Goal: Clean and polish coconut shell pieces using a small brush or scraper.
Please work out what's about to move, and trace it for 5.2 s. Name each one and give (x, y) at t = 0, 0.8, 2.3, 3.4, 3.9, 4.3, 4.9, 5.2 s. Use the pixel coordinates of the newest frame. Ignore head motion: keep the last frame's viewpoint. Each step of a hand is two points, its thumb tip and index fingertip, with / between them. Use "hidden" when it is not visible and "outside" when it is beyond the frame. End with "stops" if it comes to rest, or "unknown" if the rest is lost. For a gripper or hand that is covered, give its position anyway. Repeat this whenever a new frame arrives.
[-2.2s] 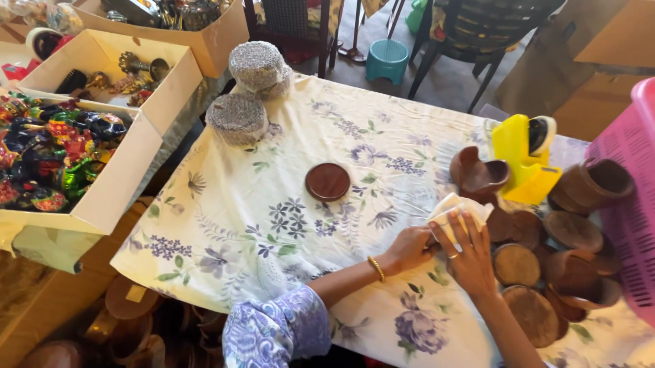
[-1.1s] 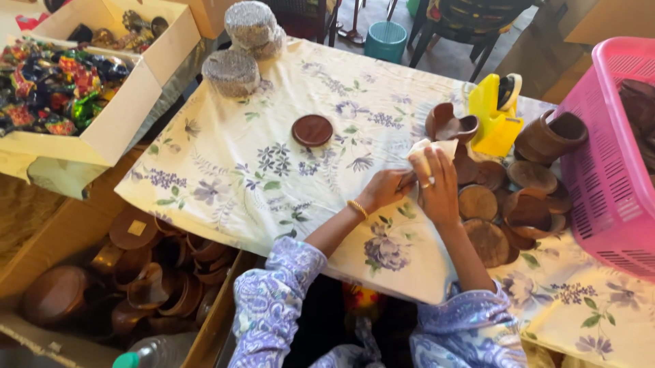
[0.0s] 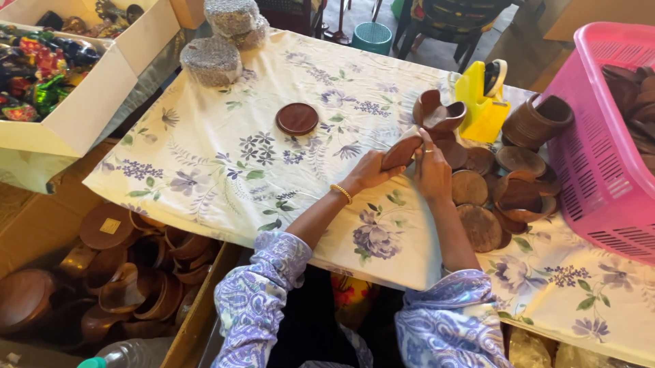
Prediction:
round brown wooden coaster: (401, 153) (387, 160) (384, 157) (396, 150) (389, 154) (387, 155) (392, 136) (397, 152)
small cream polishing cloth: (413, 135) (394, 139) (395, 136) (419, 145) (407, 139) (397, 137) (388, 144) (408, 141)
left hand: (404, 170)/(392, 165) (390, 173)/(388, 170) (389, 163)/(382, 162) (398, 164)/(394, 159) (395, 167)/(393, 160) (377, 138)/(399, 144) (362, 131)/(385, 133) (377, 139)/(405, 138)
right hand: (418, 149)/(421, 127) (393, 159)/(380, 139) (394, 152)/(386, 134) (415, 146)/(420, 129) (401, 149)/(401, 129) (396, 159)/(395, 131) (381, 163)/(383, 135) (407, 148)/(411, 122)

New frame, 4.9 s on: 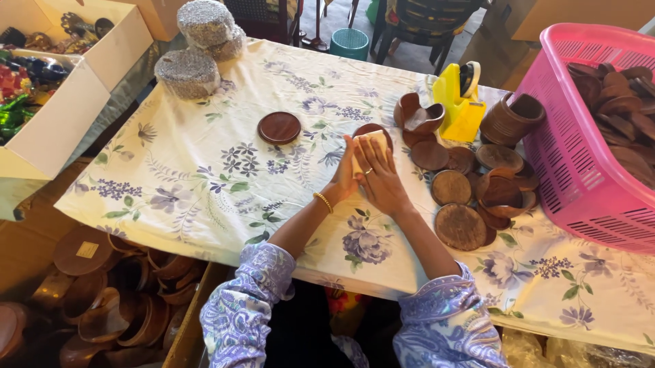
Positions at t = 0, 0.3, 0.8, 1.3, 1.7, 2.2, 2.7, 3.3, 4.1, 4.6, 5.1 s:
round brown wooden coaster: (372, 141) (379, 157) (379, 158) (378, 158) (374, 165) (377, 137) (385, 139) (386, 143) (380, 146) (382, 157) (366, 134)
small cream polishing cloth: (368, 149) (388, 145) (390, 146) (389, 147) (387, 140) (392, 145) (399, 148) (405, 144) (392, 143) (393, 147) (384, 138)
left hand: (343, 137)/(366, 138) (358, 144)/(386, 142) (359, 148)/(385, 140) (361, 151)/(386, 144) (361, 149)/(381, 152) (358, 139)/(372, 146) (368, 145)/(376, 154) (368, 145)/(383, 150) (364, 145)/(377, 149) (371, 148)/(381, 159) (347, 137)/(361, 145)
right hand: (363, 168)/(363, 141) (388, 153)/(389, 127) (392, 152)/(393, 127) (392, 151)/(392, 128) (374, 158)/(372, 132) (377, 158)/(383, 129) (375, 163)/(383, 131) (398, 148)/(413, 127) (388, 150)/(388, 130) (394, 147)/(391, 128) (379, 150)/(379, 127)

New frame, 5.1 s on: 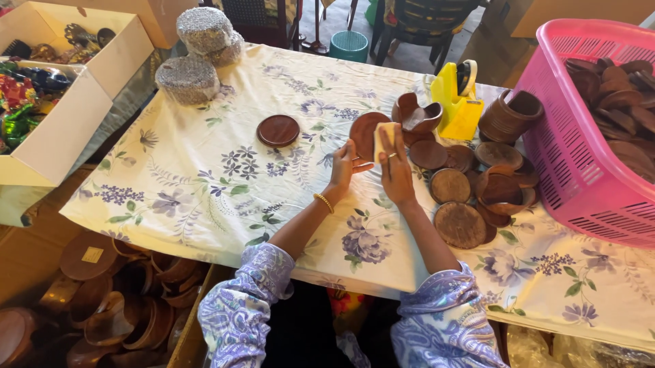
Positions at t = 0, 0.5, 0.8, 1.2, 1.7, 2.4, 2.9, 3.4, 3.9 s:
round brown wooden coaster: (368, 136) (380, 163) (387, 154) (367, 163) (378, 154) (376, 156) (371, 166) (377, 153) (375, 158)
small cream polishing cloth: (386, 140) (388, 140) (404, 146) (370, 148) (397, 150) (393, 149) (367, 161) (400, 146) (391, 148)
left hand: (350, 139)/(363, 146) (377, 159)/(377, 153) (378, 163)/(377, 157) (370, 172)/(367, 168) (379, 172)/(375, 159) (384, 172)/(378, 165) (369, 176)/(376, 169) (387, 168)/(376, 155) (384, 176)/(372, 173)
right hand: (381, 152)/(381, 129) (383, 157)/(377, 135) (402, 146)/(404, 128) (369, 171)/(351, 149) (395, 150)/(398, 133) (391, 154)/(391, 131) (368, 170)/(357, 150) (398, 150)/(399, 134) (390, 157)/(391, 133)

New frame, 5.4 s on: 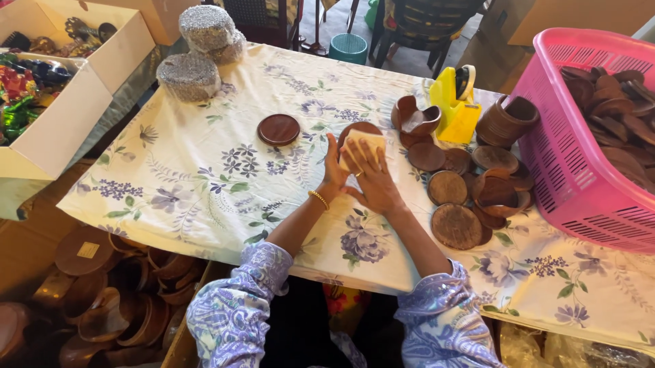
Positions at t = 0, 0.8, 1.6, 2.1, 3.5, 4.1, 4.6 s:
round brown wooden coaster: (359, 140) (362, 152) (364, 163) (369, 157) (362, 150) (362, 151) (373, 160)
small cream polishing cloth: (362, 149) (369, 150) (370, 148) (368, 159) (364, 168) (376, 162) (373, 165)
left hand: (326, 136)/(355, 133) (353, 139)/(366, 128) (344, 143)/(372, 146) (341, 142)/(378, 140) (335, 137)/(372, 138) (338, 137)/(372, 133) (348, 147)/(382, 142)
right hand: (339, 190)/(345, 148) (370, 166)/(370, 144) (363, 169)/(360, 154) (369, 163)/(369, 150) (366, 171)/(366, 161) (377, 167)/(377, 152) (373, 167)/(381, 151)

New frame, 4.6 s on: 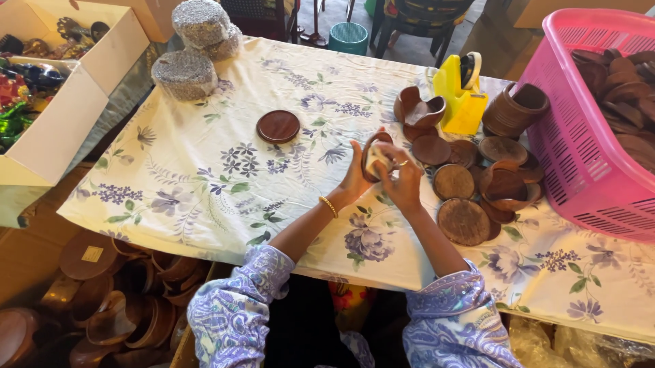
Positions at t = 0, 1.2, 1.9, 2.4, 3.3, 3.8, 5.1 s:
round brown wooden coaster: (376, 154) (371, 142) (388, 151) (384, 154) (374, 161) (379, 156) (376, 169)
small cream polishing cloth: (376, 159) (373, 155) (379, 153) (377, 148) (391, 141) (397, 149) (386, 150)
left hand: (349, 141)/(384, 136) (345, 135)/(384, 135) (382, 175)/(386, 162) (375, 176)/(377, 160) (378, 176)/(379, 158) (382, 171)/(375, 146) (372, 158)/(387, 139)
right hand: (375, 161)/(383, 144) (373, 167)/(370, 160) (383, 162)/(379, 152) (378, 165)/(370, 150) (384, 155)/(369, 132) (391, 153)/(404, 132) (389, 160)/(386, 143)

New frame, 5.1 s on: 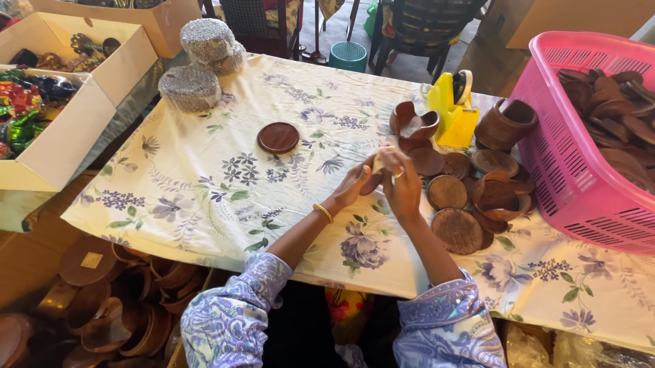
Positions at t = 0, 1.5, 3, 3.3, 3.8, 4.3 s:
round brown wooden coaster: (372, 178) (375, 159) (374, 156) (371, 168) (373, 164) (370, 160)
small cream polishing cloth: (382, 159) (367, 165) (365, 167) (384, 155) stops
left hand: (368, 167)/(383, 149) (342, 151)/(373, 157) (352, 149)/(358, 160) (358, 153)/(363, 162) (379, 169)/(374, 146) (358, 150)/(364, 149)
right hand: (385, 169)/(382, 152) (365, 173)/(360, 161) (363, 173)/(361, 160) (383, 160)/(384, 146) stops

